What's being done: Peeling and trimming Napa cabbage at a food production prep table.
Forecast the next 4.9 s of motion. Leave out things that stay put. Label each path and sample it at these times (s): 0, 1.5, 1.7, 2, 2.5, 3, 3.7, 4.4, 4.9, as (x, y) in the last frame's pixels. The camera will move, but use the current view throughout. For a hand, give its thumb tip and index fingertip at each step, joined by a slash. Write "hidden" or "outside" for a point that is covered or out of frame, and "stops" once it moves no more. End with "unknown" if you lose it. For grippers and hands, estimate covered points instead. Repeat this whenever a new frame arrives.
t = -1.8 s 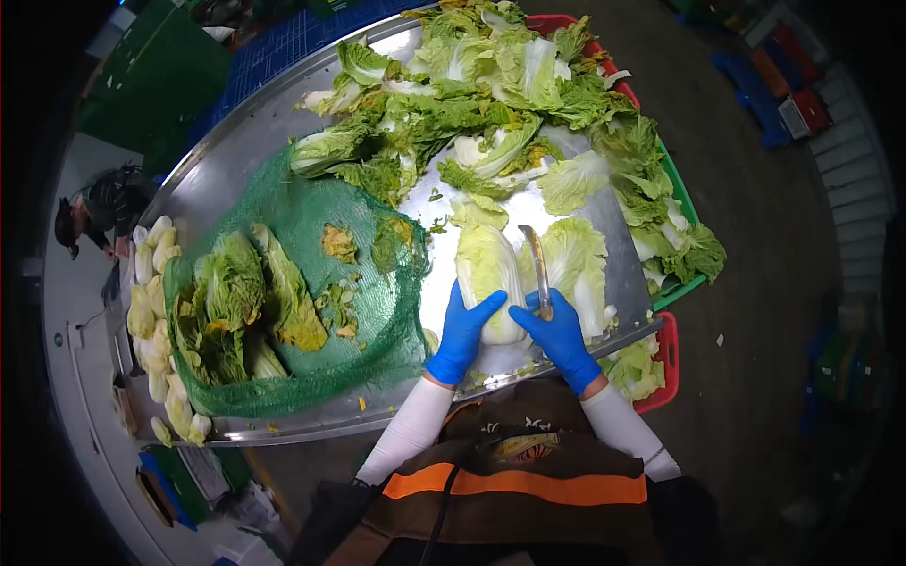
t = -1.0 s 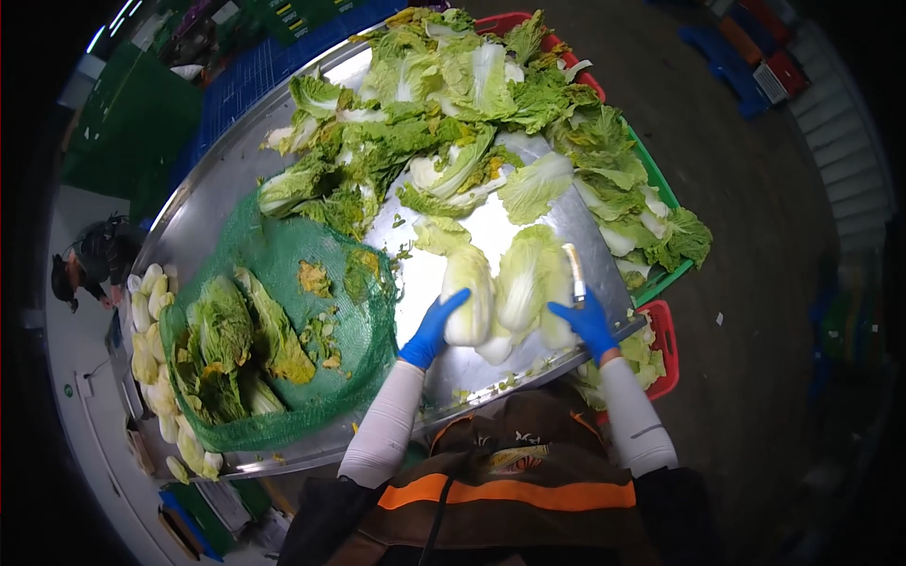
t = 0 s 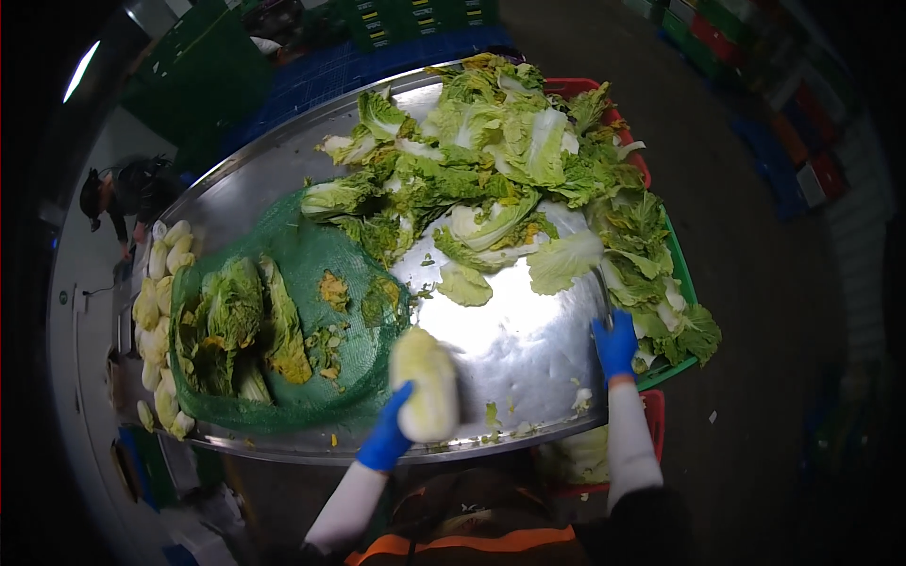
curved trimming knife: (606, 300) hidden (402, 281) (256, 281) (334, 312) (487, 370) (520, 354) (504, 351) (561, 348)
napa cabbage: (425, 385) (127, 326) (145, 307) (145, 307) (145, 307) hidden hidden hidden hidden
napa cabbage: (235, 304) (235, 304) (235, 304) (243, 314) (292, 332) (434, 354) (462, 353) (466, 352) (469, 330)
left hand: (405, 388)/(426, 383) (118, 324)/(119, 319) (145, 290)/(149, 285) (233, 291)/(233, 294) (286, 308)/(290, 302) (430, 336)/(436, 310) (479, 371)/(468, 316) (487, 367)/(472, 318) (479, 338)/(467, 287)
right hand: (594, 326)/(610, 316) (477, 357)/(486, 338) (407, 311)/(417, 308) (249, 297)/(265, 294) (302, 344)/(328, 325) (466, 390)/(478, 377) (520, 372)/(525, 368) (511, 370)/(513, 366) (534, 377)/(542, 364)

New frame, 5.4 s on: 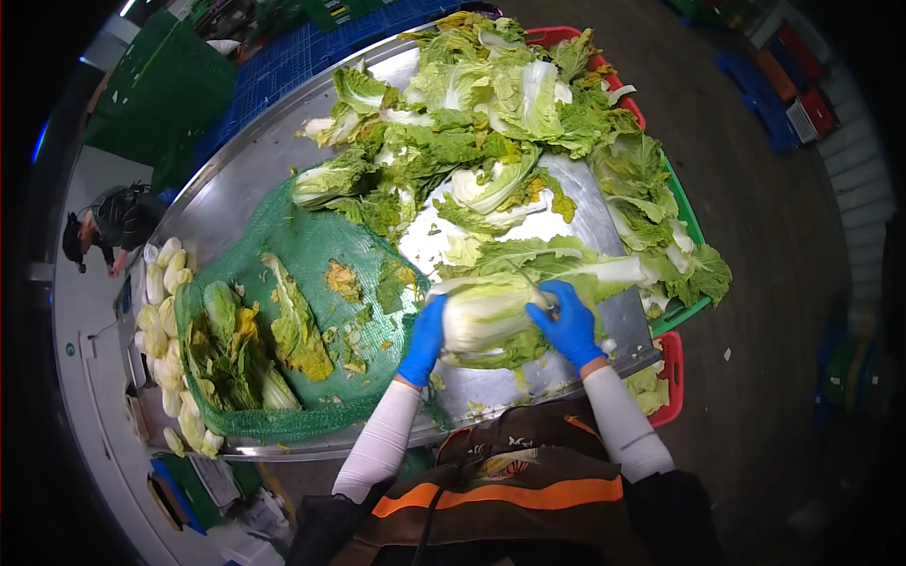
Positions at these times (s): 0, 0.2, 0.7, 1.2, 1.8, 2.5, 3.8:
curved trimming knife: (541, 293) (557, 286) (583, 248) (580, 322) (565, 301) (614, 263) (542, 339)
napa cabbage: (488, 316) (481, 320) (520, 264) (557, 272) (523, 292) (466, 333) (488, 322)
left hand: (441, 302)/(435, 291) (434, 319)/(416, 295) (509, 285)/(494, 257) (525, 279)/(532, 287) (531, 323)/(512, 303) (437, 357)/(457, 344) (489, 360)/(457, 337)
right hand: (531, 313)/(547, 291) (549, 311)/(568, 292) (570, 275)/(589, 249) (567, 301)/(564, 309) (541, 327)/(547, 327) (588, 281)/(590, 285) (518, 356)/(522, 348)

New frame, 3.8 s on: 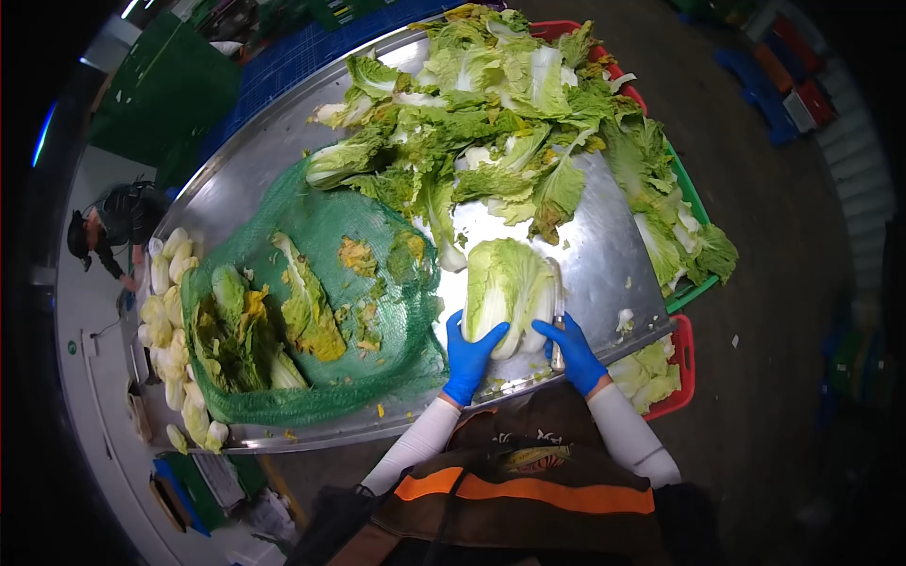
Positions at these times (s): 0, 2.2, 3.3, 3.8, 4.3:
curved trimming knife: (559, 307) (608, 306) (554, 306) (553, 285) (591, 287)
left hand: (507, 330)/(472, 310) (485, 309)/(498, 291) (512, 326)/(503, 292) (502, 309)/(488, 287) (452, 296)/(489, 276)
right hand: (536, 324)/(538, 318) (561, 344)/(570, 324) (529, 330)/(538, 312) (525, 312)/(529, 305) (558, 317)/(564, 304)

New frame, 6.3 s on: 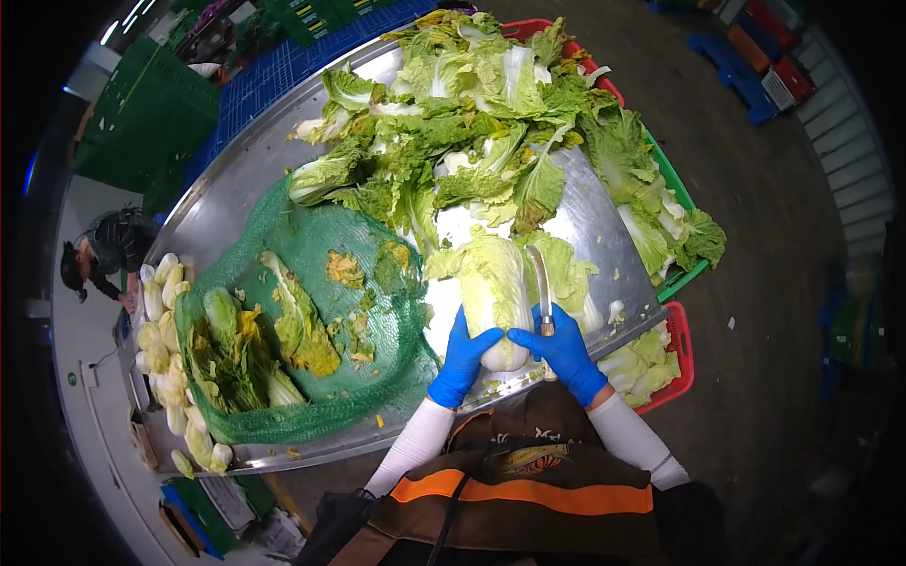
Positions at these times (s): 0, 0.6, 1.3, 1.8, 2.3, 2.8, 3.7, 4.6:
curved trimming knife: (544, 294) (596, 284) (617, 254) (597, 300) hidden hidden hidden (302, 317)
napa cabbage: (497, 301) (482, 299) (504, 345) (520, 359) (512, 324) (641, 364) (139, 361) hidden
napa cabbage: (222, 316) (222, 316) (222, 316) (222, 316) (222, 316) (222, 316) (222, 316) (249, 313)
bunch of pale cabbage leaves: (563, 276) (563, 276) (563, 276) (563, 276) (543, 276) (676, 350) hidden hidden
left hand: (497, 330)/(484, 298) (447, 306)/(487, 290) (490, 333)/(505, 302) (532, 376)/(504, 307) (521, 310)/(514, 288) (679, 358)/(674, 332) (131, 391)/(129, 371) (229, 280)/(223, 282)
right hand: (512, 335)/(528, 319) (566, 312)/(574, 302) (592, 277)/(588, 272) (599, 311)/(602, 305) (548, 301)/(535, 299) (688, 395)/(683, 388) (449, 306)/(455, 311) (300, 340)/(306, 340)

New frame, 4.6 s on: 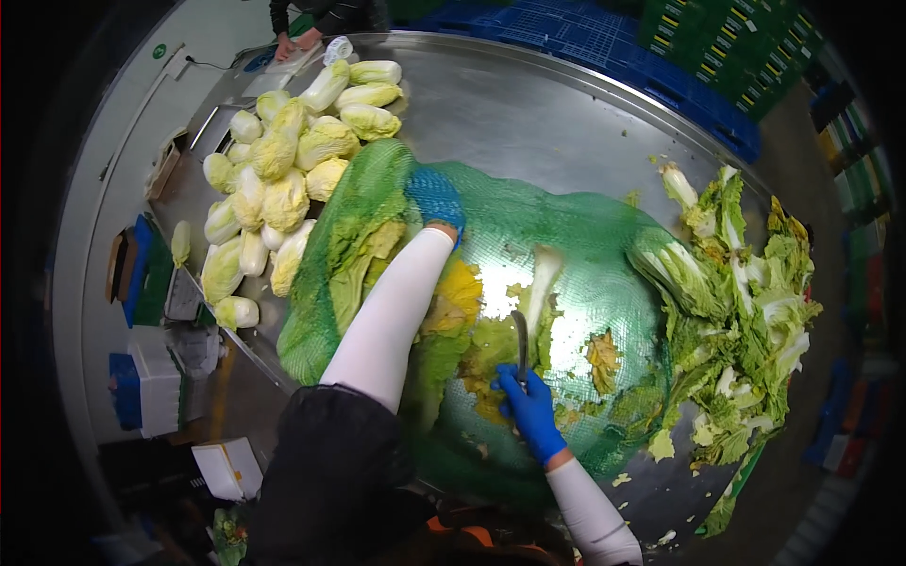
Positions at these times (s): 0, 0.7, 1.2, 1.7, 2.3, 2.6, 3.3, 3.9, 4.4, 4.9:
curved trimming knife: (522, 351) (602, 432) (672, 482) (684, 495) (659, 477) (658, 474) (655, 494) (702, 475) (702, 487) hidden
napa cabbage: (432, 241) (518, 331) (650, 480) (666, 491) (664, 486) (665, 487) (658, 493) (677, 497) (660, 499) (596, 474)
left hand: (444, 183)/(432, 173) (519, 357)/(553, 296) (665, 496)/(692, 445) (662, 506)/(679, 457) (656, 505)/(675, 459) (660, 504)/(674, 461) (683, 481)/(682, 454) (673, 486)/(673, 466) (642, 485)/(665, 451) (590, 497)/(588, 463)
right hand: (501, 374)/(497, 369) (584, 440)/(579, 436) (659, 495)/(655, 474) (672, 501)/(680, 497) (651, 500)/(653, 499) (651, 493)/(654, 492) (646, 506)/(643, 504) (682, 492)/(695, 479) (687, 492)/(686, 493) (627, 490)/(658, 465)

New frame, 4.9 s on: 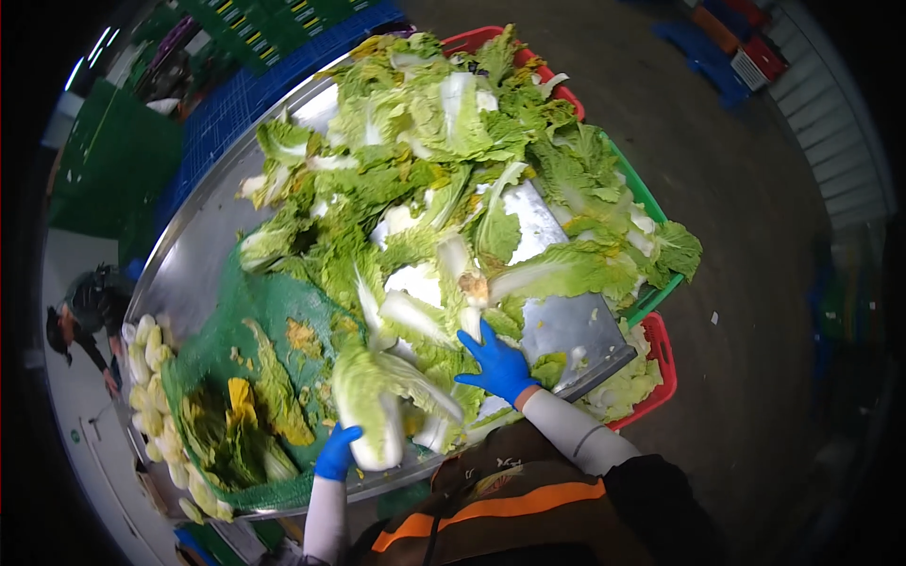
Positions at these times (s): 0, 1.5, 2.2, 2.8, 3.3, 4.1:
curved trimming knife: hidden hidden hidden (445, 139) (494, 307) (513, 380)
napa cabbage: (368, 408) (380, 418) (380, 380) (409, 318) (459, 317) (435, 329)
heap of green outer cabbage leaves: (418, 156) (422, 105) (508, 105) stops
left hand: (367, 430)/(372, 401) (385, 428)/(393, 422) (399, 398)/(382, 385) (439, 345)/(421, 327) (477, 358)/(455, 338) (451, 357)/(415, 343)
right hand: (464, 377)/(465, 333) (367, 178)/(367, 143) (461, 278)/(444, 246) (454, 167)/(461, 159) (476, 326)/(486, 330) (526, 392)/(537, 371)

